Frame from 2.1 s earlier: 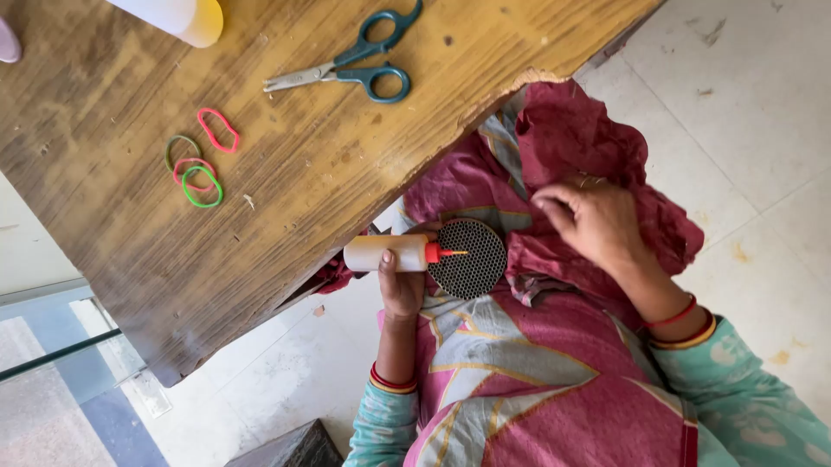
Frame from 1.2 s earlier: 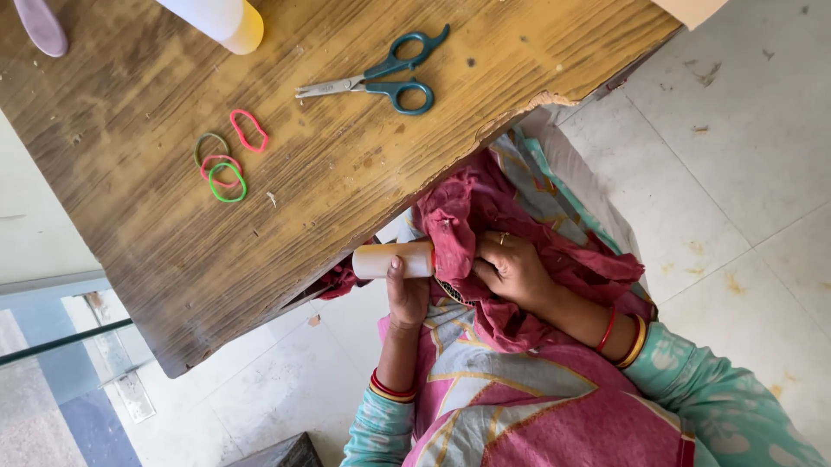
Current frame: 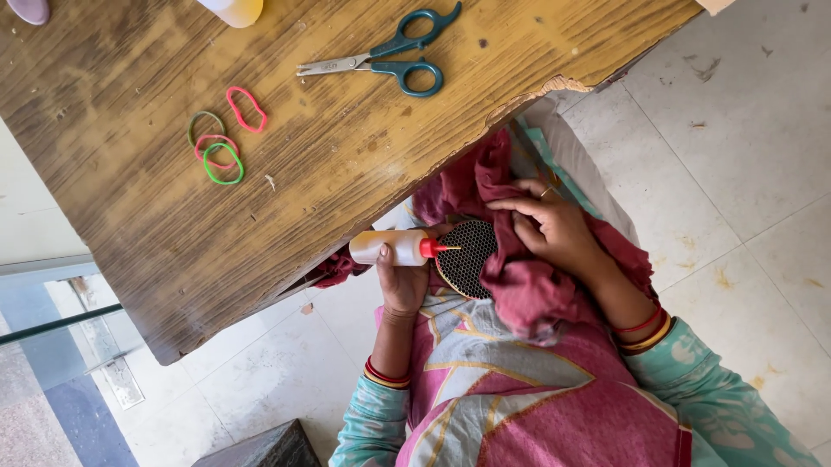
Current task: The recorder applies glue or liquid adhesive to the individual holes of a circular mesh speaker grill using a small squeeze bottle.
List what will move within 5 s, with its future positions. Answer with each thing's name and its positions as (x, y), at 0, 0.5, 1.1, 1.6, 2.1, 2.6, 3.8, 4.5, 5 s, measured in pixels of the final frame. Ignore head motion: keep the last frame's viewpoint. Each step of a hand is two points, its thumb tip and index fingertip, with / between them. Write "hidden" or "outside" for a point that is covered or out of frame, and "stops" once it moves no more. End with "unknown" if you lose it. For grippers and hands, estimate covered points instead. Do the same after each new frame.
small squeeze bottle with red nozzle: (395, 248) (395, 250) (389, 253) (387, 342) (417, 345) (427, 348) (428, 349) (427, 356) (427, 358)
crumpled maroon cloth rag: (539, 253) (509, 264) (540, 211) stops
left hand: (382, 246)/(425, 229) (387, 249)/(402, 226) (371, 250)/(416, 236) (409, 336)/(402, 296) (448, 330)/(418, 295) (458, 331)/(422, 294) (459, 333)/(420, 297) (458, 339)/(423, 304) (457, 341)/(422, 306)
right hand: (517, 218)/(498, 205) (474, 250)/(468, 243) (493, 313)/(481, 227) (479, 306)/(474, 222) stops

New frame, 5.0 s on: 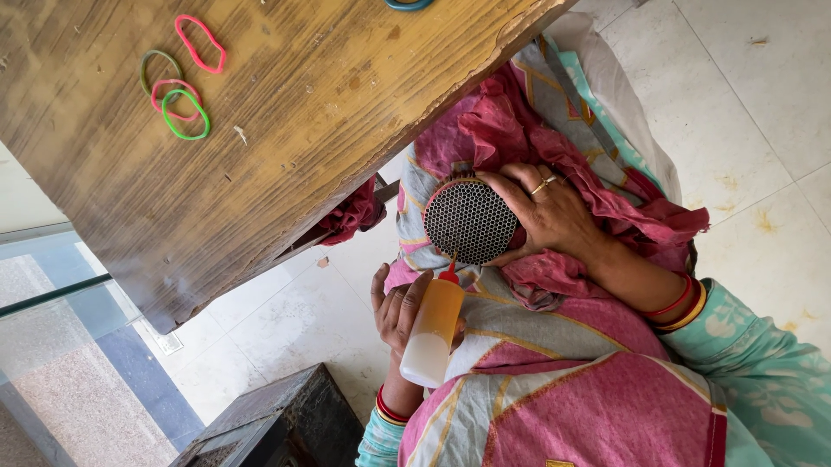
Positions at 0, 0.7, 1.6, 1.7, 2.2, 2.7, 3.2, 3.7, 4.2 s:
small squeeze bottle with red nozzle: (432, 330) (432, 334) (426, 282) (428, 280) (432, 280) (434, 283) (433, 284) stops
left hand: (465, 312)/(428, 274) (468, 318)/(431, 280) (464, 270)/(428, 228) (467, 268)/(429, 225) (472, 265)/(435, 228) (471, 263)/(433, 229) (468, 265)/(427, 226) (466, 269)/(427, 229) (464, 271)/(425, 231)

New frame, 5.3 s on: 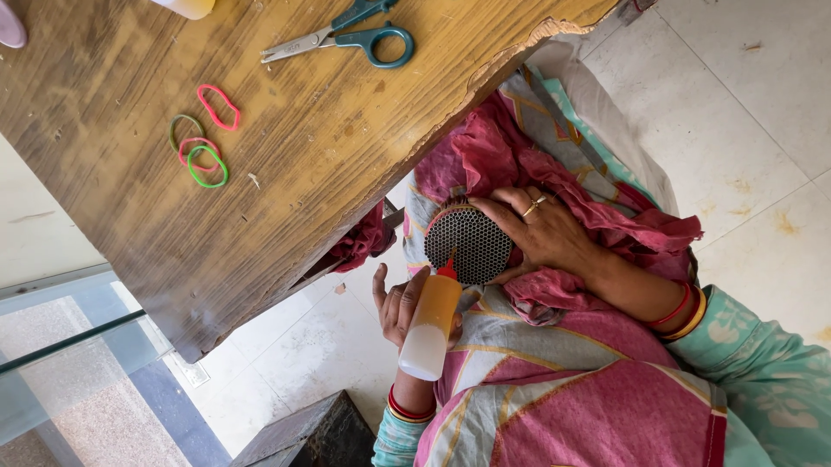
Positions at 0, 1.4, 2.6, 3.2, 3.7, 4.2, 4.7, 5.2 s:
small squeeze bottle with red nozzle: (430, 324) (431, 332) (430, 336) (428, 343) (424, 343) (433, 345) stops
left hand: (459, 304)/(429, 272) (461, 316)/(426, 280) (460, 320)/(423, 281) (462, 330)/(424, 288) (459, 332)/(420, 289) (467, 330)/(427, 290) stops

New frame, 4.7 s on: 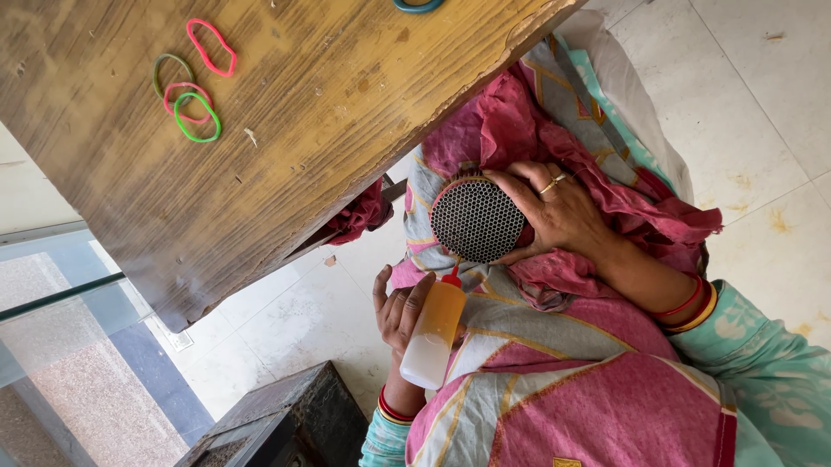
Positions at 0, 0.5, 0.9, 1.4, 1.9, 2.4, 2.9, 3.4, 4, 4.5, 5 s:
small squeeze bottle with red nozzle: (434, 331) (437, 330) (416, 319) (431, 272) (434, 273) (434, 274) (431, 279) (432, 286) stops
left hand: (468, 319)/(430, 274) (475, 319)/(435, 275) (445, 309)/(433, 277) (463, 254)/(427, 215) (464, 254)/(428, 216) (463, 256)/(429, 219) (464, 265)/(428, 222) (461, 270)/(433, 231) stops

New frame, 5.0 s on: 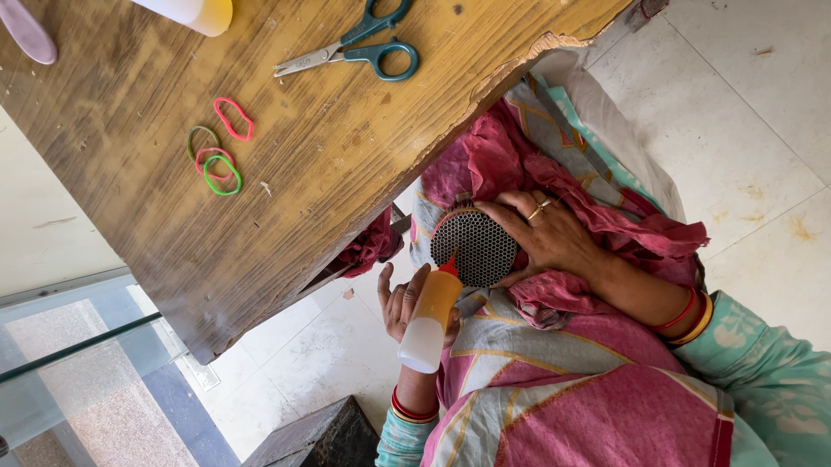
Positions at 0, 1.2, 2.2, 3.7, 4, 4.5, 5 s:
small squeeze bottle with red nozzle: (430, 318) (437, 314) (423, 329) (432, 331) stops
left hand: (456, 302)/(427, 267) (467, 297)/(434, 260) (445, 312)/(429, 286) (457, 314)/(432, 281) (456, 313)/(429, 282) (458, 315)/(429, 283) (459, 320)/(430, 286)

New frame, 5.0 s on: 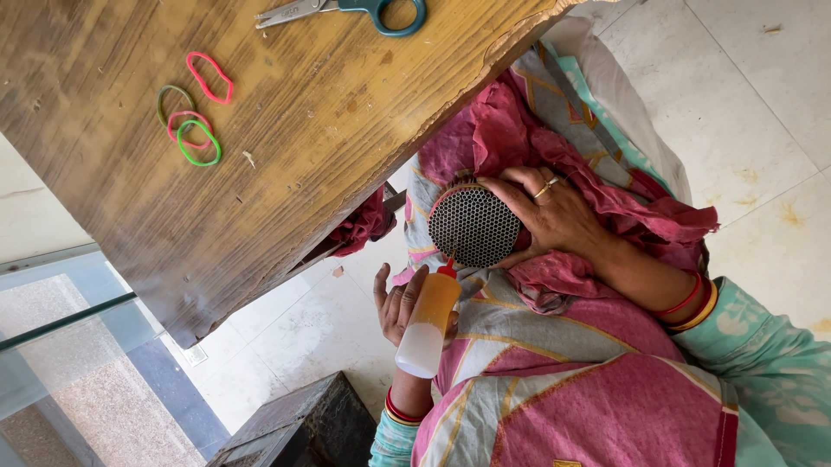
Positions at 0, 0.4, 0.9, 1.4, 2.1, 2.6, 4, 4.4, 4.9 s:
small squeeze bottle with red nozzle: (428, 322) (427, 324) (432, 320) (429, 319) (425, 327) (429, 332) (420, 308) (417, 296) (425, 293)
left hand: (457, 305)/(425, 269) (453, 307)/(424, 270) (463, 306)/(434, 269) (460, 307)/(432, 266) (452, 309)/(419, 272) (461, 318)/(423, 276) (445, 298)/(426, 257) (447, 282)/(423, 248) (459, 276)/(424, 244)

